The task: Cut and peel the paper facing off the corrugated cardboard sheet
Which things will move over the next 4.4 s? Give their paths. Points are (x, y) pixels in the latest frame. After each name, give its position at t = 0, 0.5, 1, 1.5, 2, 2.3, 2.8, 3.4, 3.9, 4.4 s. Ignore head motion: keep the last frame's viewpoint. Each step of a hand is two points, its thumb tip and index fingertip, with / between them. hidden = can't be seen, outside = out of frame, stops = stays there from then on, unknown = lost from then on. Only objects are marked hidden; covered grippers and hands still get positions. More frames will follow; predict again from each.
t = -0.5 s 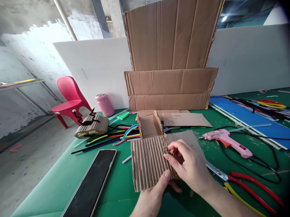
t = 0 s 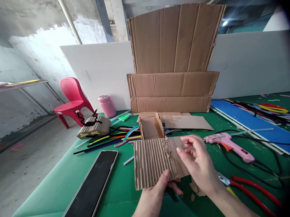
partly peeled corrugated cardboard sheet: (167, 160) (170, 161) (171, 164) (170, 162) (169, 162) (171, 163) (168, 161) (166, 161) (170, 164) (168, 161)
left hand: (168, 170)/(174, 174) (170, 172)/(176, 178) (174, 176)/(181, 194) (170, 172)/(177, 181) (172, 173)/(177, 184) (172, 174)/(179, 189) (167, 171)/(172, 174) (170, 172)/(176, 181) (172, 174)/(177, 183) (168, 171)/(172, 173)
right hand: (181, 149)/(182, 143) (179, 149)/(180, 153) (171, 153)/(172, 158) (172, 149)/(171, 148) (170, 150)/(168, 148) (170, 148)/(171, 151) (173, 141)/(173, 142) (166, 147)/(163, 146) (166, 145)/(167, 150) (166, 143)/(164, 144)

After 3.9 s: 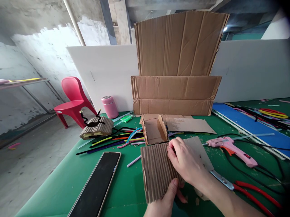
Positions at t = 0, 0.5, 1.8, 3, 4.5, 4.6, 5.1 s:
partly peeled corrugated cardboard sheet: (174, 167) (173, 164) (178, 167) (176, 165) (171, 163) (171, 162) (173, 164)
left hand: (176, 177)/(181, 186) (172, 174)/(176, 176) (176, 177)/(181, 189) (176, 176)/(180, 192) (171, 173)/(175, 175) (170, 172)/(174, 175) (172, 174)/(176, 179)
right hand: (170, 147)/(171, 153) (171, 145)/(168, 147) (173, 144)/(172, 148) (173, 142)/(171, 146) (170, 150)/(170, 155) (174, 145)/(174, 149) (170, 148)/(168, 151)

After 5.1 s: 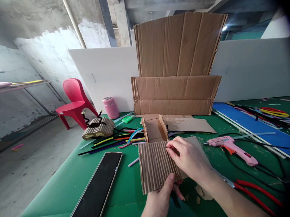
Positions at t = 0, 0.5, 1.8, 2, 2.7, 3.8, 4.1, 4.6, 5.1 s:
partly peeled corrugated cardboard sheet: (174, 163) (173, 164) (173, 164) (171, 162) (173, 163) (170, 162) (167, 159) (170, 162) (167, 159)
left hand: (173, 173)/(176, 178) (173, 173)/(177, 179) (175, 175)/(181, 188) (171, 171)/(176, 177) (173, 173)/(177, 179) (172, 173)/(176, 173) (168, 169)/(173, 169) (172, 175)/(168, 165) (168, 169)/(173, 170)
right hand: (171, 148)/(169, 150) (170, 142)/(170, 146) (170, 151)/(170, 156) (181, 145)/(180, 151) (174, 149)/(173, 154) (175, 151)/(176, 156) (185, 143)/(183, 141) (172, 163)/(171, 167) (183, 146)/(181, 143)

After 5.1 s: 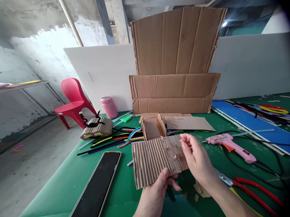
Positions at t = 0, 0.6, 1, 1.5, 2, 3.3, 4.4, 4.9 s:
partly peeled corrugated cardboard sheet: (165, 158) (165, 158) (167, 159) (164, 159) (171, 163) (170, 162) (168, 162) (170, 165)
left hand: (167, 168)/(172, 169) (166, 168)/(172, 170) (170, 171)/(174, 176) (167, 168)/(174, 175) (173, 177)/(179, 196) (170, 173)/(177, 185) (169, 172)/(177, 193) unknown
right hand: (182, 145)/(179, 142) (179, 147)/(177, 145) (169, 163)/(170, 167) (180, 148)/(178, 148) (169, 150)/(169, 153) (171, 135)/(169, 133) (170, 139)/(168, 139) (166, 143)/(167, 148)

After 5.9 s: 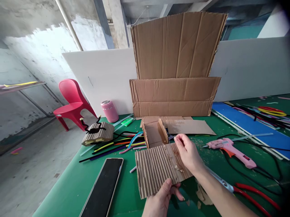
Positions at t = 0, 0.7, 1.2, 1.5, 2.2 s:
partly peeled corrugated cardboard sheet: (169, 167) (169, 169) (168, 170) (166, 166) (165, 161)
left hand: (170, 178)/(175, 182) (171, 179)/(177, 187) (171, 180)/(178, 183) (168, 175)/(175, 182) (159, 171)/(162, 172)
right hand: (176, 139)/(175, 141) (173, 154)/(174, 159) (170, 155)/(173, 162) (183, 143)/(180, 149) (255, 211)/(246, 191)

